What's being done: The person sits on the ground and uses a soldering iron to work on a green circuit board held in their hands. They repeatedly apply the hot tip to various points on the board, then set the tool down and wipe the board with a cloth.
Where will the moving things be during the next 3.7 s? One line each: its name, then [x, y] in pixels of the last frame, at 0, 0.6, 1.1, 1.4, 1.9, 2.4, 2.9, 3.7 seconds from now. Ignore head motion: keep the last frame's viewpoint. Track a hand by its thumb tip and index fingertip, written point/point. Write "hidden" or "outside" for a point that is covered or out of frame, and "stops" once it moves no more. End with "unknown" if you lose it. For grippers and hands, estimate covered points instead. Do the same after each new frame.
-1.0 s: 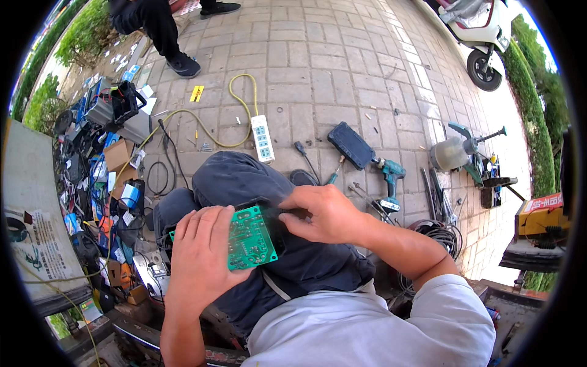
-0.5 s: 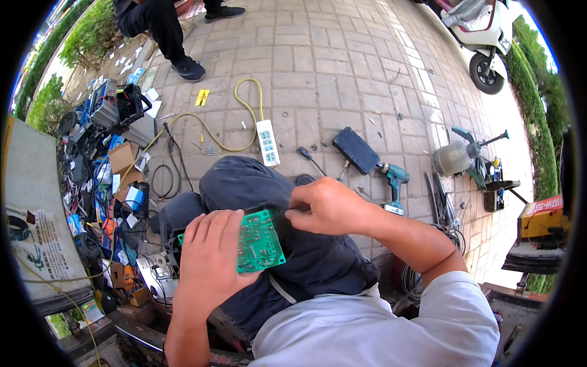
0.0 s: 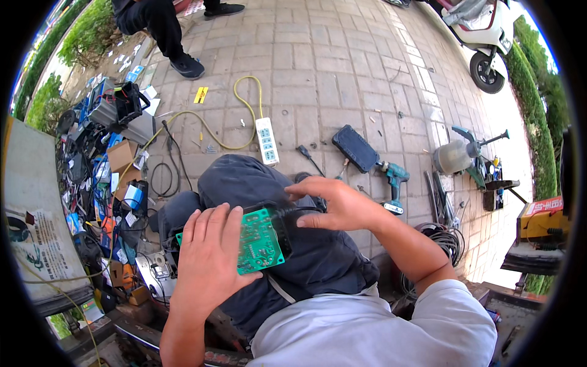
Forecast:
green circuit board in black charger case with cords: [233, 244] [234, 238] [235, 239] [235, 238] [236, 237] [236, 237] [234, 242] [268, 117]
right hand: [301, 225]/[288, 191] [289, 214]/[279, 195] [289, 209]/[281, 194] [292, 208]/[284, 195] [289, 208]/[283, 197] [297, 220]/[283, 180] [292, 253]/[248, 198] [284, 144]/[295, 104]

